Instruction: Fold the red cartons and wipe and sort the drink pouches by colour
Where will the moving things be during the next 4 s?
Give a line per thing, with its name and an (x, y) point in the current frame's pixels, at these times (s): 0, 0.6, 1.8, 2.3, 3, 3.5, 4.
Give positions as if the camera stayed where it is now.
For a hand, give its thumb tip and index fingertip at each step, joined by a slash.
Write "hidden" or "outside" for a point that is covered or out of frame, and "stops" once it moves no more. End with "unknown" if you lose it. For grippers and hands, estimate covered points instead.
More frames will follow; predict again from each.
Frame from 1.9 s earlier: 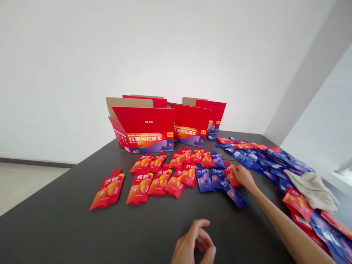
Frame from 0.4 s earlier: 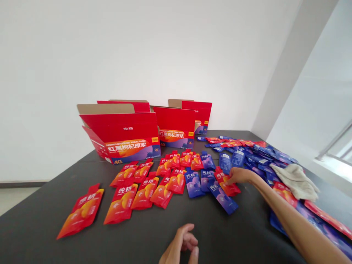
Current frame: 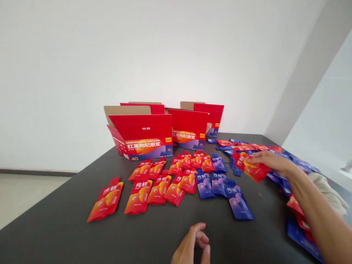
red drink pouch: (251, 166) (131, 200) (122, 183) stops
blue drink pouch: (237, 164) (237, 164) (237, 164) (239, 159) (228, 246) (213, 259) (215, 251)
right hand: (244, 164)/(248, 168) (131, 189)/(132, 191) (195, 177)/(201, 179) (236, 169)/(239, 164) (231, 208)/(240, 219) (215, 233)/(214, 255) (214, 232)/(208, 220)

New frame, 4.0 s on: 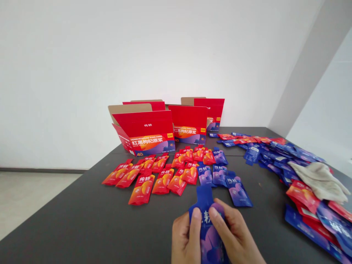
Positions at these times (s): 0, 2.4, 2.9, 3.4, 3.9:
blue drink pouch: (208, 229) (228, 156) stops
blue drink pouch: hidden hidden hidden (222, 174) (219, 237)
right hand: (209, 214)/(206, 206) (241, 146)/(243, 140) (226, 142)/(227, 139) (219, 161)/(227, 171) (210, 230)/(227, 230)

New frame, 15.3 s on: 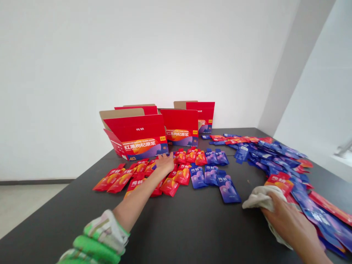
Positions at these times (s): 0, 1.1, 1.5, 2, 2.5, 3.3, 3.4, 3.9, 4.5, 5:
blue drink pouch: (228, 188) (228, 188) (228, 185) (201, 196) (210, 210) (199, 211) (201, 215) (189, 207) (187, 201) (223, 181)
left hand: (175, 161)/(171, 154) (190, 184)/(190, 172) (199, 182)/(200, 177) (201, 180)/(204, 182) (202, 185)/(198, 199) (207, 199)/(209, 203) (207, 200)/(210, 202) (196, 193)/(197, 206) (191, 186)/(192, 199) (196, 194)/(198, 190)
right hand: (264, 204)/(263, 193) (226, 173)/(227, 169) (222, 179)/(225, 172) (201, 188)/(205, 178) (209, 180)/(206, 191) (206, 179)/(202, 186) (206, 180)/(202, 187) (205, 179)/(202, 187) (208, 175)/(204, 181) (224, 169)/(227, 170)

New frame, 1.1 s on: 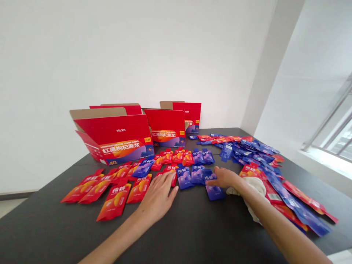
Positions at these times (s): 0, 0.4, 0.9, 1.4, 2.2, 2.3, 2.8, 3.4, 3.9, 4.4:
blue drink pouch: (213, 187) (214, 183) (186, 197) (194, 211) (182, 213) (183, 217) (172, 211) (171, 204) (209, 181) (207, 180)
left hand: (176, 186)/(176, 174) (184, 184)/(187, 178) (187, 181)/(190, 183) (187, 186)/(183, 201) (191, 200)/(194, 203) (191, 201)/(195, 203) (181, 195)/(182, 208) (176, 189)/(177, 202) (181, 196)/(184, 192) (182, 198)/(185, 191)
right hand: (211, 172)/(213, 168) (208, 179)/(211, 172) (186, 189)/(190, 178) (194, 181)/(191, 192) (191, 180)/(187, 187) (190, 181)/(187, 188) (190, 180)/(187, 188) (193, 176)/(190, 182) (211, 169)/(213, 170) (221, 156)/(226, 154)

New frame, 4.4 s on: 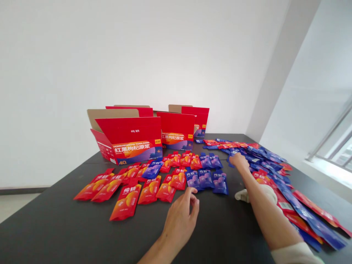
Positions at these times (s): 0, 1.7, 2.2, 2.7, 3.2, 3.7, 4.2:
blue drink pouch: (233, 156) hidden (205, 214) (194, 216) (197, 204) (228, 169) (228, 170)
left hand: (197, 201)/(198, 195) (195, 197)/(196, 191) (208, 205)/(209, 211) (192, 193)/(193, 208) (197, 191)/(200, 196) (181, 191)/(183, 187) (159, 168)/(155, 164)

